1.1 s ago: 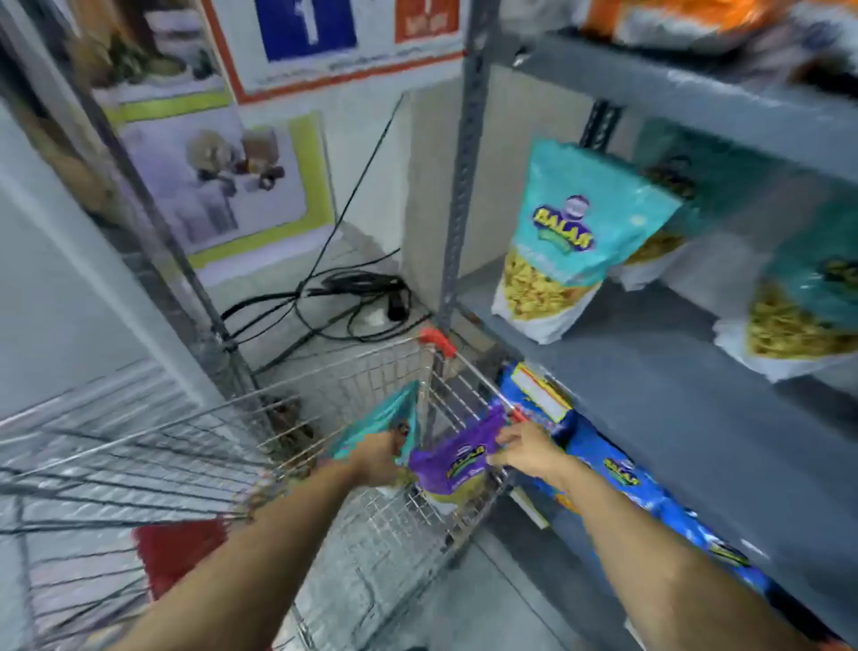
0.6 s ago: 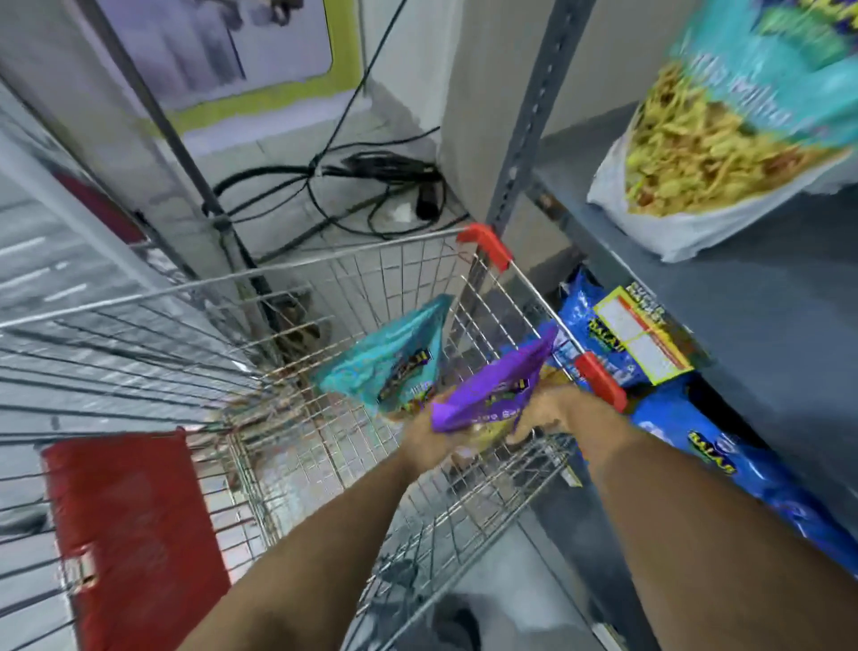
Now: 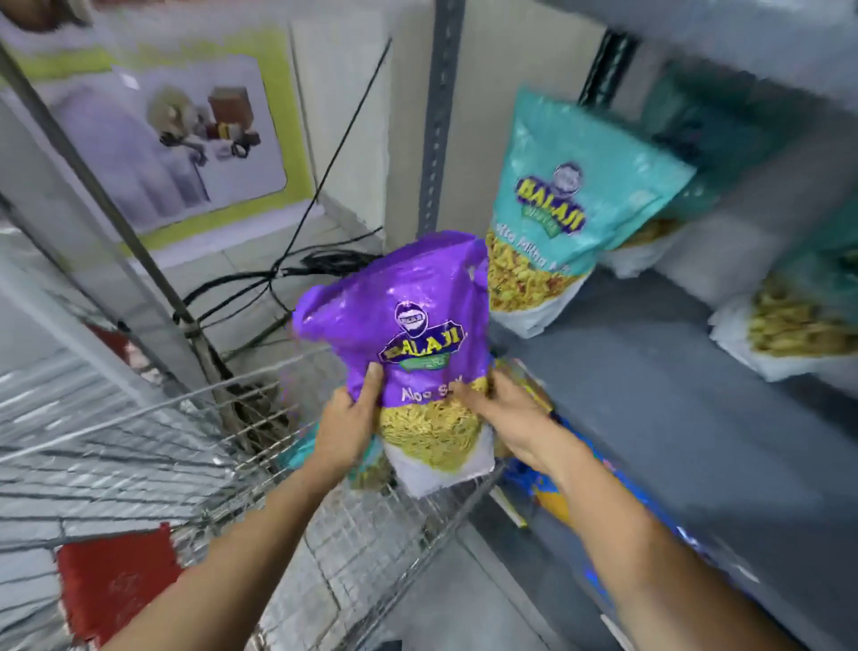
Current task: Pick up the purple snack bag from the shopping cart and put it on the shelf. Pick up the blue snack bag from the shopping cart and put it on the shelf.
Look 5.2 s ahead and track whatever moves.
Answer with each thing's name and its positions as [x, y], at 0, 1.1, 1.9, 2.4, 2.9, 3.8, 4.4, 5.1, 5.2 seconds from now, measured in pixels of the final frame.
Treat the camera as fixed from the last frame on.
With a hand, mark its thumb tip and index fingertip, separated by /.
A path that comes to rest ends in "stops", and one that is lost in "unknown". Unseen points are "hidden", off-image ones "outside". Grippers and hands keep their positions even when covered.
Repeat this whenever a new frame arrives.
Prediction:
purple Aloo Sev snack bag: [416, 360] outside outside stops
teal Khatta Mitha snack bag: [335, 459] [335, 459] [335, 459] [347, 439] [339, 422] [722, 331] [756, 308] [760, 326] [773, 330]
left hand: [374, 366]/[388, 405] outside [401, 421]/[410, 429] [341, 487]/[325, 465] [313, 411]/[334, 422] [675, 271]/[675, 296] [702, 283]/[685, 274] [556, 321]/[499, 240] [560, 319]/[502, 241]
right hand: [451, 389]/[443, 376] outside [521, 427]/[533, 419] [383, 471]/[382, 419] [354, 425]/[362, 415] [735, 320]/[739, 321] [737, 328]/[751, 319] [648, 412]/[721, 377] [657, 415]/[734, 383]

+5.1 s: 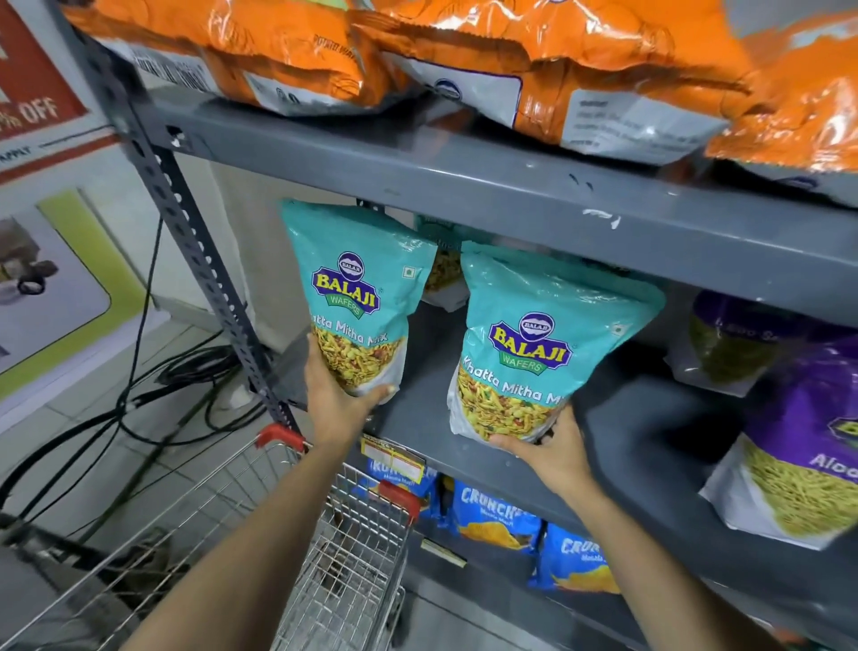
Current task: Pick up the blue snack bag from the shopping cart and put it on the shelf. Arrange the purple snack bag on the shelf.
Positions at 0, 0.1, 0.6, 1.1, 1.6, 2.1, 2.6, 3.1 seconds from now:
purple Aloo Sev snack bag: [804, 446] [804, 446] [804, 446] [804, 446] [804, 446] [799, 445] [763, 441] [765, 433]
teal Khatta Mitha snack bag: [354, 298] [357, 296] [357, 297] [357, 299] [396, 324] stops
left hand: [395, 387]/[316, 332] [398, 384]/[319, 331] [398, 383]/[316, 334] [391, 394]/[328, 367] [700, 526]/[657, 458] [800, 536]/[752, 452] [776, 541]/[718, 454] [765, 537]/[674, 442]
right hand: [490, 444]/[535, 386] [498, 444]/[545, 388] [499, 444]/[543, 390] [511, 450]/[558, 390] [856, 578]/outside outside outside outside

